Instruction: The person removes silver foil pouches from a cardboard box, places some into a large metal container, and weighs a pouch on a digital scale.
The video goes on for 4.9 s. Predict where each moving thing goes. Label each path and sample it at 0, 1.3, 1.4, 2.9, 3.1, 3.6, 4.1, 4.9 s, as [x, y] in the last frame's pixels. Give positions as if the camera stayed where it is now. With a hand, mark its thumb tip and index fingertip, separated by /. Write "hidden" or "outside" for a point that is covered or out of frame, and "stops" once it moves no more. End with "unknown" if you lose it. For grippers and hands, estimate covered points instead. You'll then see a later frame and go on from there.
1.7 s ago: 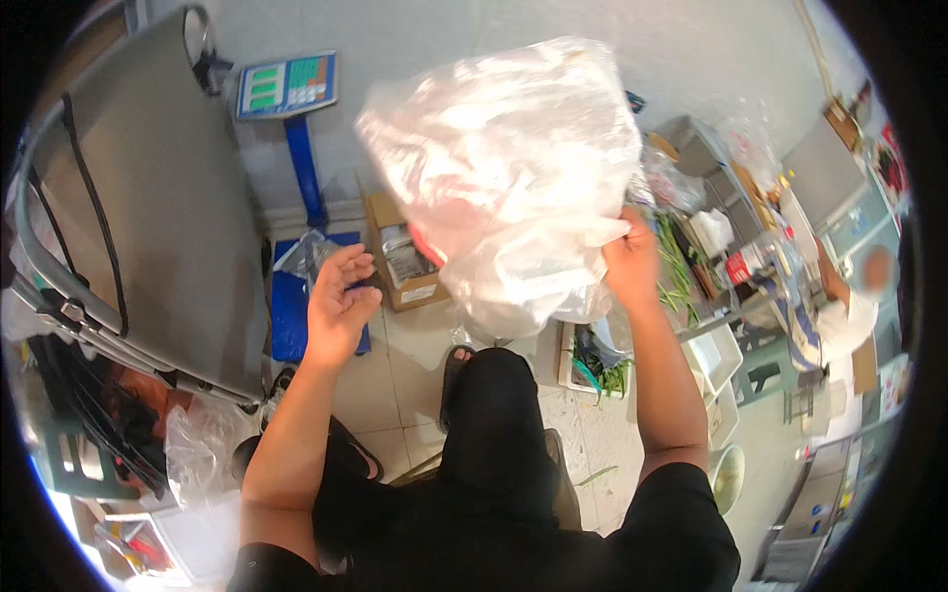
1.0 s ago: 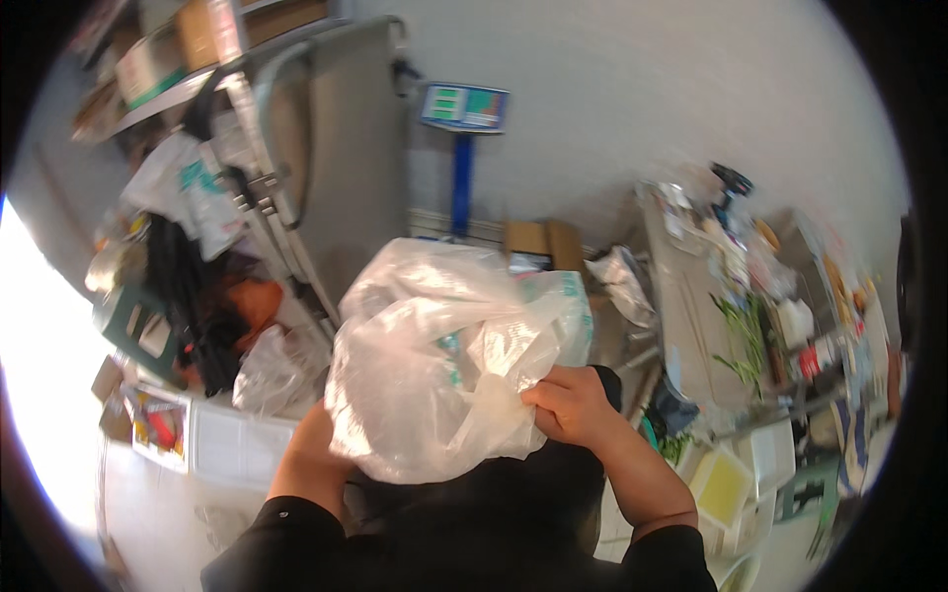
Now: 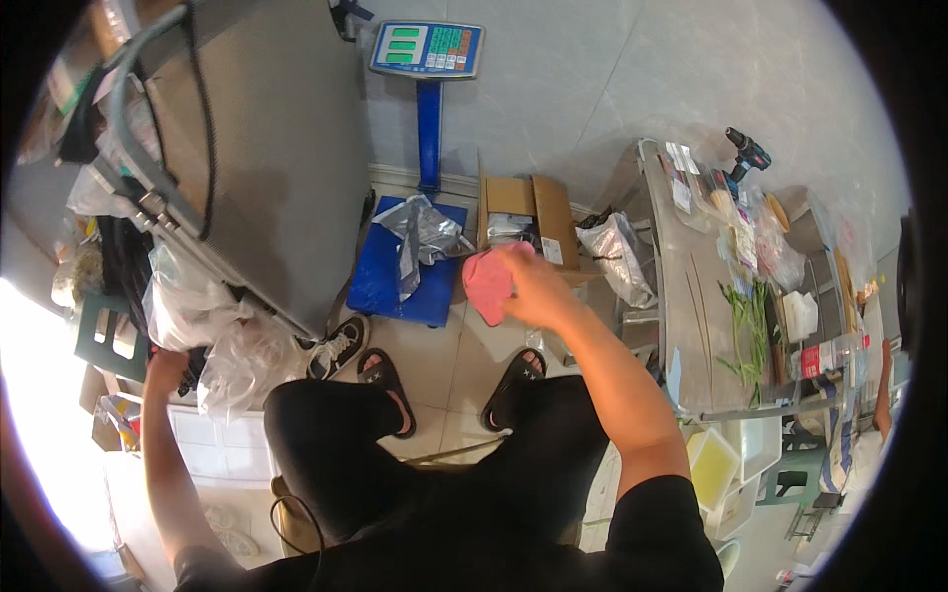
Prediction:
pink cloth pouch: [490, 281] [228, 337] stops
cardboard box: [526, 225] [527, 234] [528, 235] [521, 300] [520, 288] [520, 283] [535, 279] [535, 279]
left hand: [187, 374]/[184, 359] [261, 356]/[248, 342] [280, 357]/[267, 344] [513, 360]/[502, 335] [513, 365]/[506, 346] [510, 366]/[505, 350] [506, 300]/[507, 285] [511, 346]/[508, 346]
right hand: [505, 297]/[499, 272] [539, 284]/[536, 264] [542, 287]/[538, 268] [551, 294]/[550, 279] [564, 256]/[559, 249] [514, 288]/[514, 252] [548, 348]/[530, 340] [551, 311]/[543, 298]

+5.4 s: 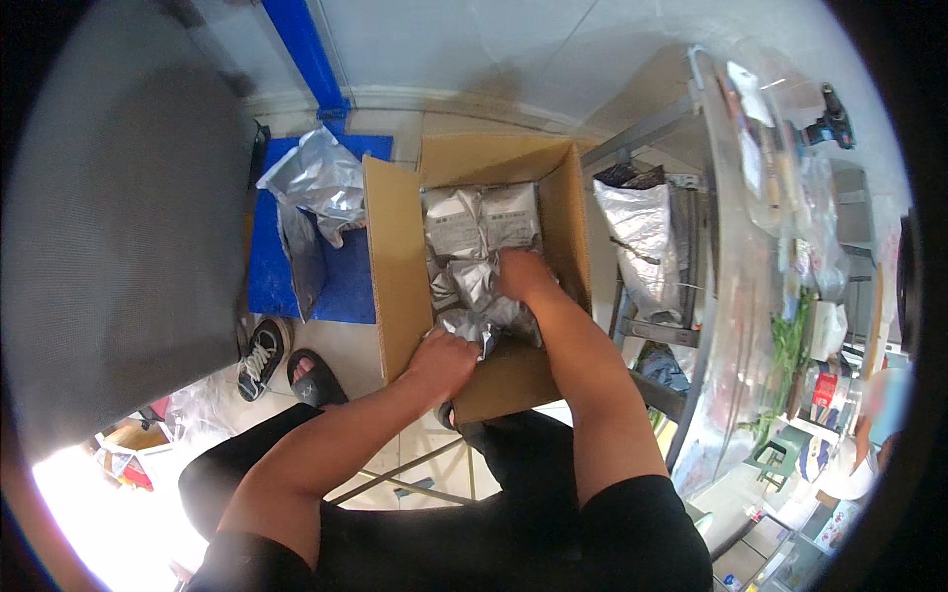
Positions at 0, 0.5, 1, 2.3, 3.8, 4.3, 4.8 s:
silver foil pouch: [481, 284] [541, 287] [363, 501] [394, 480] [422, 515] [419, 498] [424, 484]
silver foil pouch: hidden [484, 328] [381, 503] [373, 454] [362, 464] [363, 471] [365, 448]
silver foil pouch: [465, 332] [460, 362] [336, 490] [362, 482] [349, 485] [352, 491] [352, 473]
left hand: [463, 363]/[463, 356] [425, 393]/[434, 373] [333, 477]/[340, 457] [367, 461]/[375, 459] [343, 461]/[344, 450] [350, 470]/[352, 461] [348, 455]/[347, 441]
right hand: [501, 283]/[508, 264] [587, 319]/[608, 290] [393, 503]/[408, 486] [404, 474]/[412, 454] [424, 514]/[443, 503] [426, 496]/[447, 485] [425, 489]/[440, 475]

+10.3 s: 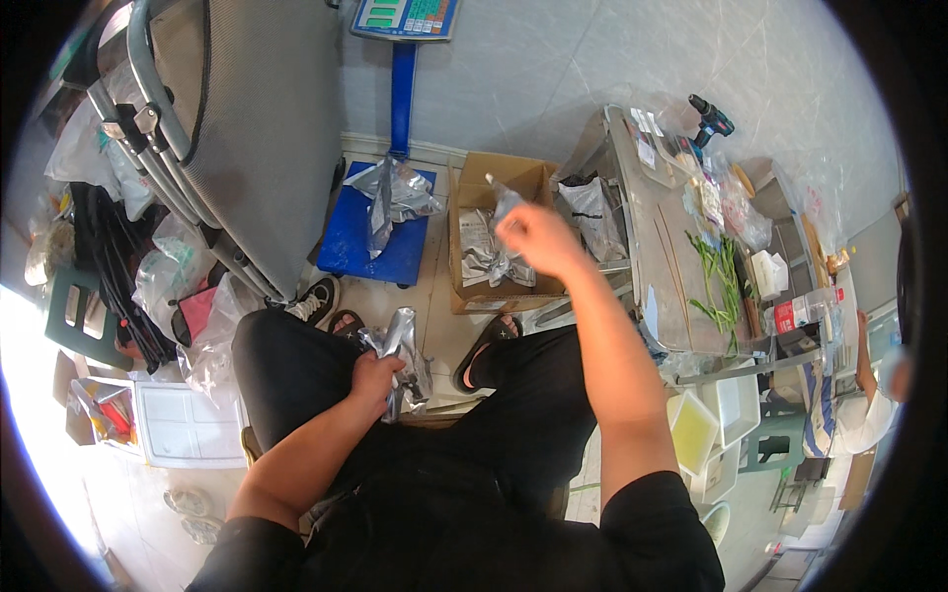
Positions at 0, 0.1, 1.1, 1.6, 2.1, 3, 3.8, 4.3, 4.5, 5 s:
silver foil pouch: [507, 222] [494, 248] [494, 248] hidden hidden hidden hidden hidden hidden hidden
silver foil pouch: [409, 358] [410, 359] [527, 204] [494, 252] [494, 252] [494, 252] hidden hidden hidden hidden
silver foil pouch: [390, 385] [391, 387] [393, 365] [409, 366] [414, 365] [538, 198] [491, 231] stops
left hand: [400, 363]/[402, 356] [401, 365]/[402, 355] [403, 345]/[408, 343] [420, 378]/[426, 368] [406, 351]/[395, 359] [519, 430]/[518, 417] [424, 341]/[426, 322] stops
right hand: [502, 230]/[510, 231] [474, 293]/[479, 289] [551, 228]/[567, 226] [456, 381]/[439, 315] [450, 379]/[460, 356] [542, 202]/[549, 217] [485, 314]/[481, 298] [477, 310]/[471, 288] stops

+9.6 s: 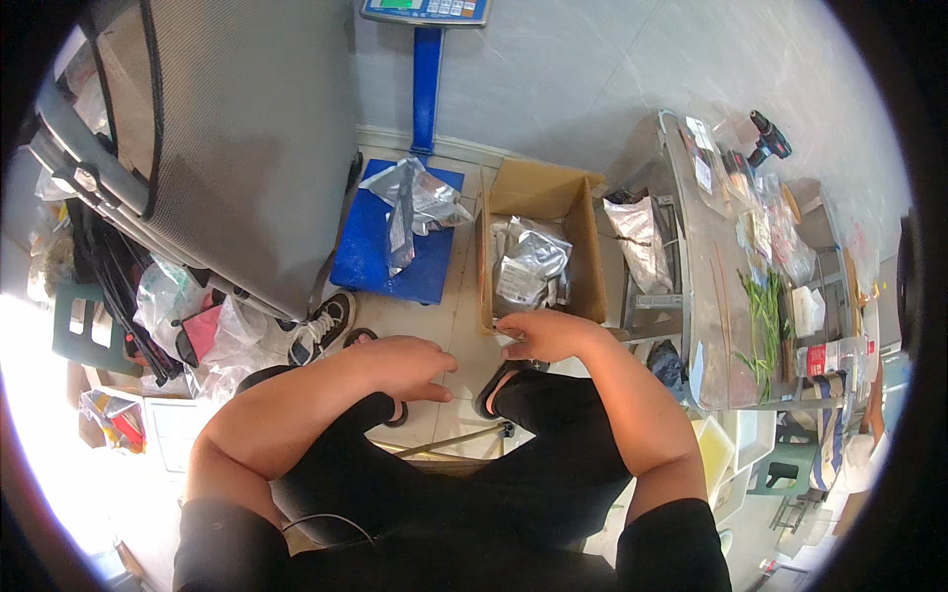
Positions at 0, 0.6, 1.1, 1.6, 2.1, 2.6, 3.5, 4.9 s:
flat gray foil pouch: [400, 235] [400, 235] [400, 235] [400, 235] [400, 235] [400, 235] [361, 251] [500, 162]
crumpled silver foil pouch: [430, 197] [430, 197] [430, 197] [430, 197] [430, 197] [430, 197] [412, 182] hidden
right hand: [506, 355]/[504, 326] [508, 354]/[505, 326] [508, 354]/[505, 327] [508, 354]/[505, 328] [508, 354]/[505, 326] [507, 356]/[505, 328] [421, 218]/[425, 214] outside

